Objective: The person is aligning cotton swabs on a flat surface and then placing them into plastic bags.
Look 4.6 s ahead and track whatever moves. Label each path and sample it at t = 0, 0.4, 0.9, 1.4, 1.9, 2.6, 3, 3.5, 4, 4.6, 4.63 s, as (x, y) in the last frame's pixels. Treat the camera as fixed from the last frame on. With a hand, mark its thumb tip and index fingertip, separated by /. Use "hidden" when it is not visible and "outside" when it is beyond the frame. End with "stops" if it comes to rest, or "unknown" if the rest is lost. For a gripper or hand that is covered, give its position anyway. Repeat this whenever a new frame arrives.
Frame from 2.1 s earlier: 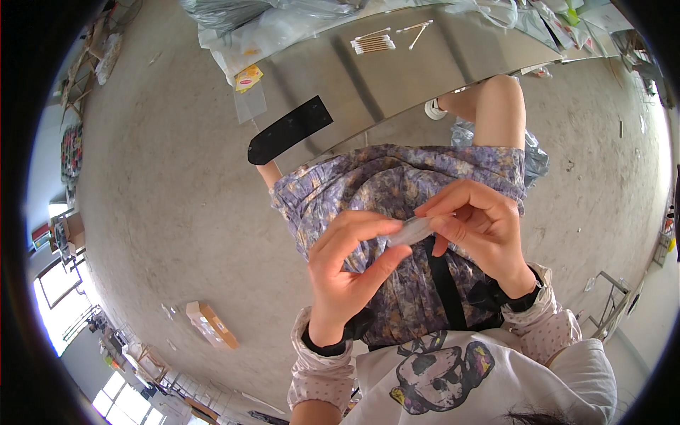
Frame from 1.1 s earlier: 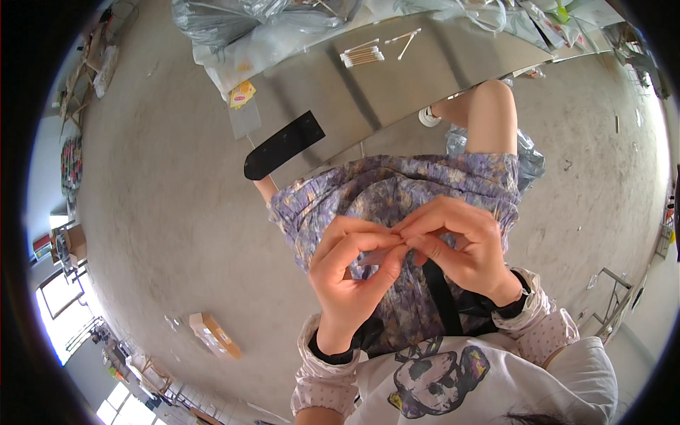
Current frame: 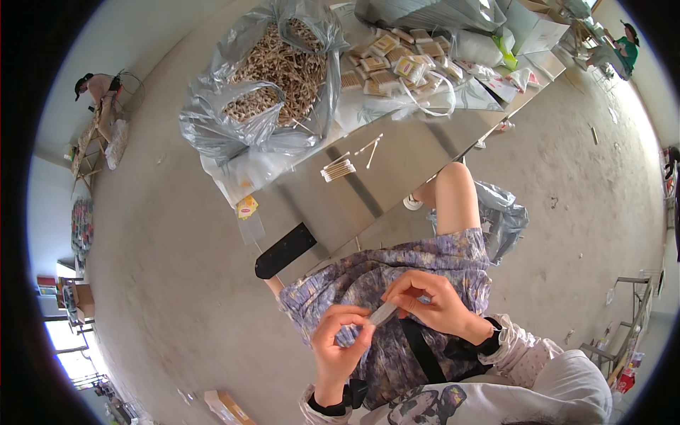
small clear packet filled with cotton swabs: (382, 313) (377, 307) (376, 305) (410, 62) (411, 69) (411, 69) (411, 69) (411, 69) (411, 69) hidden hidden
small empty clear plastic bag: hidden hidden hidden hidden hidden hidden hidden (265, 184) (328, 246) (364, 263) (363, 264)
left hand: (374, 324)/(365, 323) (370, 317)/(367, 305) (365, 299)/(364, 294) (346, 296)/(334, 281) (294, 243)/(283, 228) (258, 172)/(251, 159) (257, 174)/(252, 171) (257, 174)/(253, 176) (327, 258)/(335, 256) (365, 287)/(366, 285) (364, 287)/(365, 286)
right hand: (393, 299)/(391, 298) (382, 308)/(379, 298) (377, 297)/(377, 293) (432, 104)/(429, 97) (373, 221)/(369, 223) (370, 227)/(367, 230) (372, 227)/(370, 230) (371, 226)/(369, 229) (363, 251)/(351, 244) (370, 275)/(373, 270) (369, 275)/(372, 271)

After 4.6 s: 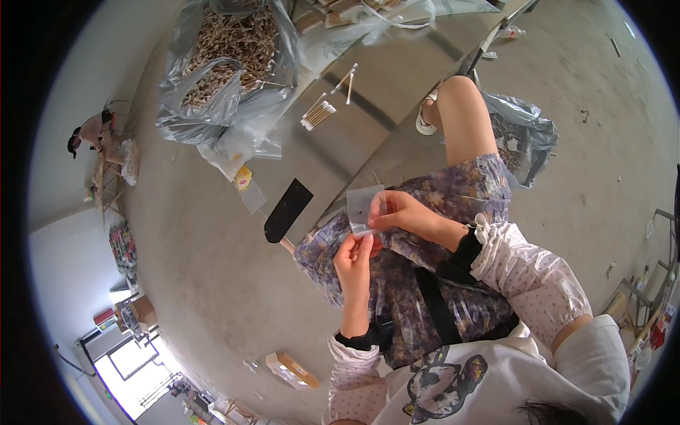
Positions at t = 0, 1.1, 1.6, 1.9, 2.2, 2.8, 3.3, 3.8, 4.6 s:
small empty clear plastic bag: (364, 210) (349, 221) (347, 219) (348, 219) (348, 219) (354, 219) (364, 231) (360, 236) (280, 253)
left hand: (369, 235)/(372, 233) (352, 218)/(354, 232) (351, 216)/(352, 228) (351, 219)/(352, 228) (352, 221)/(353, 229) (357, 227)/(358, 234) (378, 238)/(353, 202) (376, 240)/(353, 226) (291, 249)/(274, 252)
right hand: (372, 222)/(375, 216) (360, 227)/(355, 225) (357, 220)/(356, 222) (358, 222)/(359, 223) (358, 221)/(360, 222) (364, 220)/(365, 212) (366, 230)/(365, 227) (364, 233)/(365, 232) (368, 208)/(368, 205)

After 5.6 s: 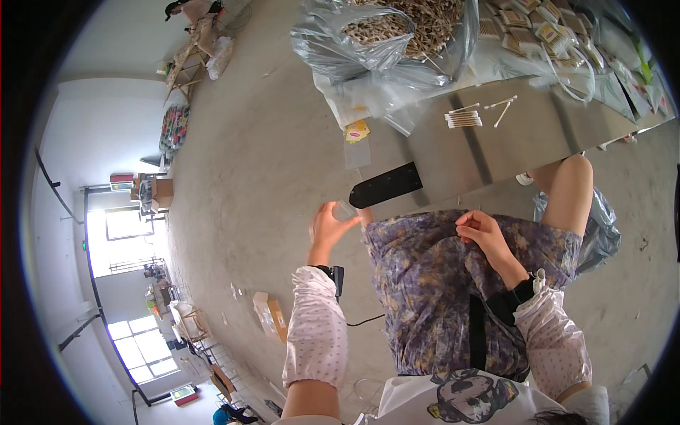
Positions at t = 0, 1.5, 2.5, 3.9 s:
small empty clear plastic bag: (343, 212) (355, 197) (370, 190) (366, 194)
bunch of wooden cotton swabs: (463, 119) (463, 119) (463, 119) (462, 140)
left hand: (359, 219)/(337, 203) (363, 208)/(355, 185) (385, 206)/(376, 167) (484, 158)/(462, 126)
right hand: (459, 227)/(460, 225) (463, 226)/(463, 223) (464, 226)/(464, 224) (513, 118)/(506, 106)

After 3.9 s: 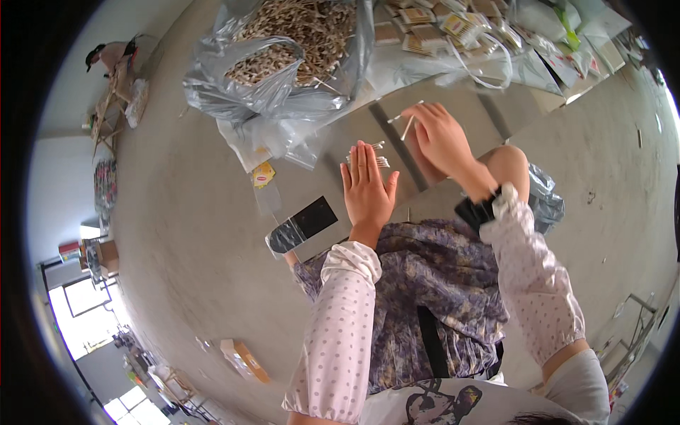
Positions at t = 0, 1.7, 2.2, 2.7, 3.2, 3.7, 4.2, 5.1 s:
bunch of wooden cotton swabs: (368, 161) (377, 164) (381, 160) (378, 154) (375, 164) (373, 175) (372, 177) (367, 173)
single wooden cotton swab: (408, 126) (400, 156) hidden hidden hidden hidden hidden hidden
left hand: (396, 172)/(367, 145) (382, 178)/(370, 151) (385, 176)/(370, 150) (411, 173)/(369, 141) unknown
right hand: (418, 126)/(409, 116) (414, 148)/(412, 148) (392, 133)/(385, 135) (426, 139)/(421, 137) (413, 140)/(408, 136) (394, 189)/(387, 151) (405, 160)/(403, 140) (404, 167)/(400, 154)

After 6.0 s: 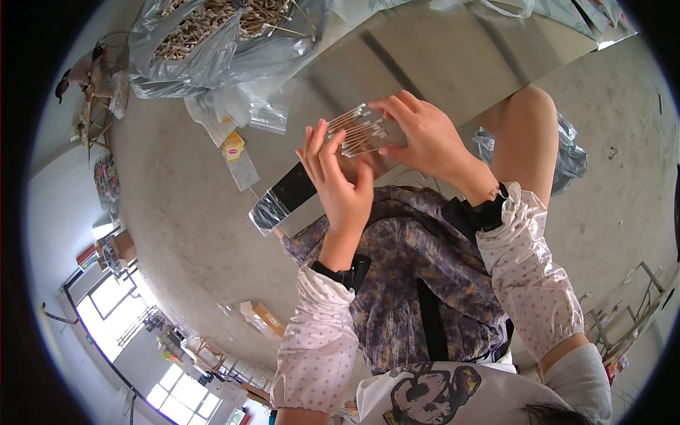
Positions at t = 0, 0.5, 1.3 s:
left hand: (370, 154)/(342, 131) (357, 147)/(352, 144) (365, 152)/(355, 148)

